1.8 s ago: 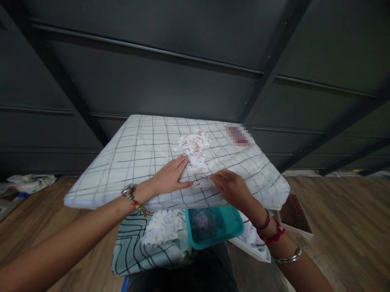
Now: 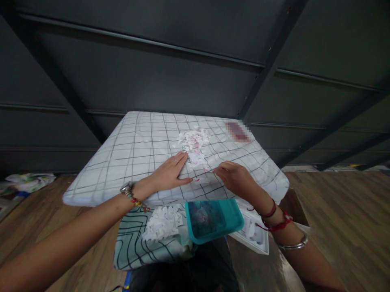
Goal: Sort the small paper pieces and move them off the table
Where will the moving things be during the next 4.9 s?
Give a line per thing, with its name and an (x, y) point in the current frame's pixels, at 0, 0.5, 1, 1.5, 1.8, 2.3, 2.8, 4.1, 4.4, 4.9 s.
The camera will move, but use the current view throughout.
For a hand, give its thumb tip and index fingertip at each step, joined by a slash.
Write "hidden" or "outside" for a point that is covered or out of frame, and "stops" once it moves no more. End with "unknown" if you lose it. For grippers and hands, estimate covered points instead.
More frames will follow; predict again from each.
small white and pink paper piece: (209, 172) (220, 173) (213, 165) (216, 169) (215, 167) (220, 160) (220, 161) hidden hidden hidden
small paper scrap with pink mark: (196, 179) (196, 179) (196, 179) (196, 179) (196, 179) (196, 179) (196, 179) (196, 179) (182, 183) (164, 228)
left hand: (192, 181)/(189, 156) (192, 181)/(189, 155) (192, 181)/(189, 155) (192, 180)/(189, 155) (192, 180)/(189, 155) (192, 180)/(188, 156) (192, 180)/(189, 156) (181, 175)/(180, 155) (168, 174)/(168, 155) (165, 169)/(164, 152)
right hand: (219, 173)/(219, 178) (229, 173)/(227, 177) (225, 166)/(222, 170) (227, 170)/(225, 175) (225, 166)/(225, 171) (226, 160)/(226, 163) (231, 166)/(229, 170) (209, 177)/(207, 179) (186, 186)/(185, 187) (195, 183)/(192, 183)

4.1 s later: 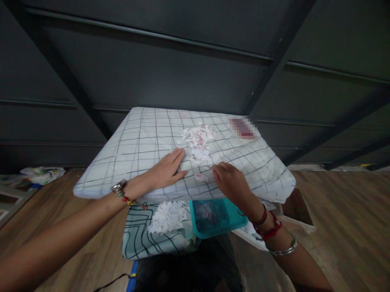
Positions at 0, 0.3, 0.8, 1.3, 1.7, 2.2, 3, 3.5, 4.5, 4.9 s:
small paper scrap with pink mark: (199, 176) (188, 178) (168, 222) (168, 222) (168, 222) hidden hidden hidden hidden hidden
small white paper piece: hidden hidden hidden hidden (215, 155) (203, 161) (221, 180) (221, 179) hidden hidden
left hand: (186, 171)/(185, 151) (173, 169)/(172, 151) (170, 164)/(169, 148) (192, 163)/(189, 142) unknown
right hand: (214, 173)/(212, 175) (191, 181)/(190, 183) (200, 179)/(197, 179) (233, 150)/(231, 151) (221, 157)/(218, 158) (210, 163)/(207, 165) (227, 182)/(222, 183) (226, 181)/(222, 181) (209, 170)/(208, 175) (208, 168)/(207, 173)

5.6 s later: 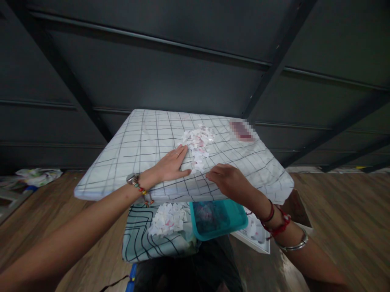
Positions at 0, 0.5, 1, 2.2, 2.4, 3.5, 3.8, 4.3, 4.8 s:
small pale pink paper piece: hidden hidden hidden hidden hidden (205, 169) (212, 176) (212, 172) (218, 168)
right hand: (212, 177)/(210, 181) (220, 184)/(215, 187) (225, 191)/(221, 193) (215, 163)/(213, 168) (215, 161)/(213, 165) (212, 170)/(212, 174) (220, 176)/(217, 179) (219, 174)/(217, 177) (224, 169)/(224, 175)

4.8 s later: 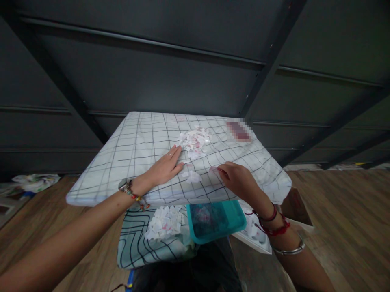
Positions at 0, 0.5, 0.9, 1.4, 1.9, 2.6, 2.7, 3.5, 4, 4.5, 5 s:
small pale pink paper piece: (214, 170) (215, 169) (213, 171) (207, 174) (205, 169) hidden hidden hidden hidden hidden hidden
small bunch of white paper scraps: (193, 176) (193, 176) (193, 176) (193, 176) (193, 176) (188, 180) (187, 180) (184, 187) (163, 199) hidden hidden
right hand: (219, 170)/(220, 176) (222, 170)/(223, 176) (221, 172)/(220, 176) (216, 173)/(214, 178) (211, 170)/(211, 175) (193, 173)/(192, 175) (191, 174)/(189, 176) (188, 182)/(187, 184) (166, 195)/(165, 197) (205, 162)/(202, 163) (199, 163)/(196, 165)

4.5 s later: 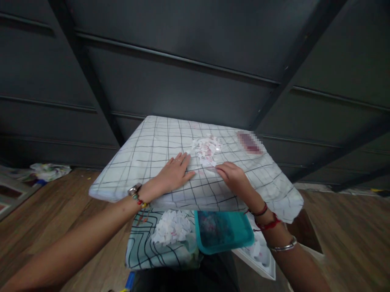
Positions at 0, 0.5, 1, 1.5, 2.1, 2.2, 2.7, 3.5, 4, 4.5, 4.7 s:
small white and pink paper strip: (211, 169) (206, 171) (219, 189) hidden hidden hidden hidden hidden hidden hidden hidden
left hand: (195, 173)/(189, 157) (198, 180)/(194, 158) (195, 176)/(194, 160) (200, 180)/(200, 161) unknown
right hand: (218, 170)/(215, 172) (213, 171)/(209, 173) (227, 188)/(223, 191) (239, 197)/(233, 198) (222, 164)/(219, 167) (222, 162)/(220, 164) (224, 162)/(222, 166) (225, 166)/(224, 170) (222, 165)/(221, 168) (220, 167)/(219, 170) (228, 167)/(226, 170)

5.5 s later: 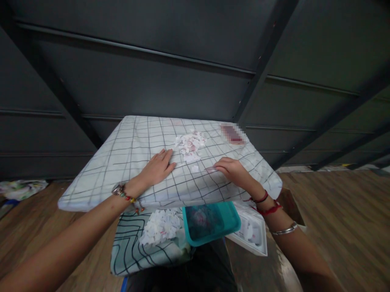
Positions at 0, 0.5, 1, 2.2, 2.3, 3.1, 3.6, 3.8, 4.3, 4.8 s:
small white and pink paper piece: (210, 170) (215, 195) hidden hidden hidden hidden hidden hidden hidden hidden
right hand: (216, 167)/(214, 171) (220, 195)/(218, 198) (202, 163)/(201, 166) (201, 163)/(201, 166) (201, 166)/(202, 170) (202, 171)/(203, 175) (204, 167)/(204, 170) (205, 169)/(205, 173) stops

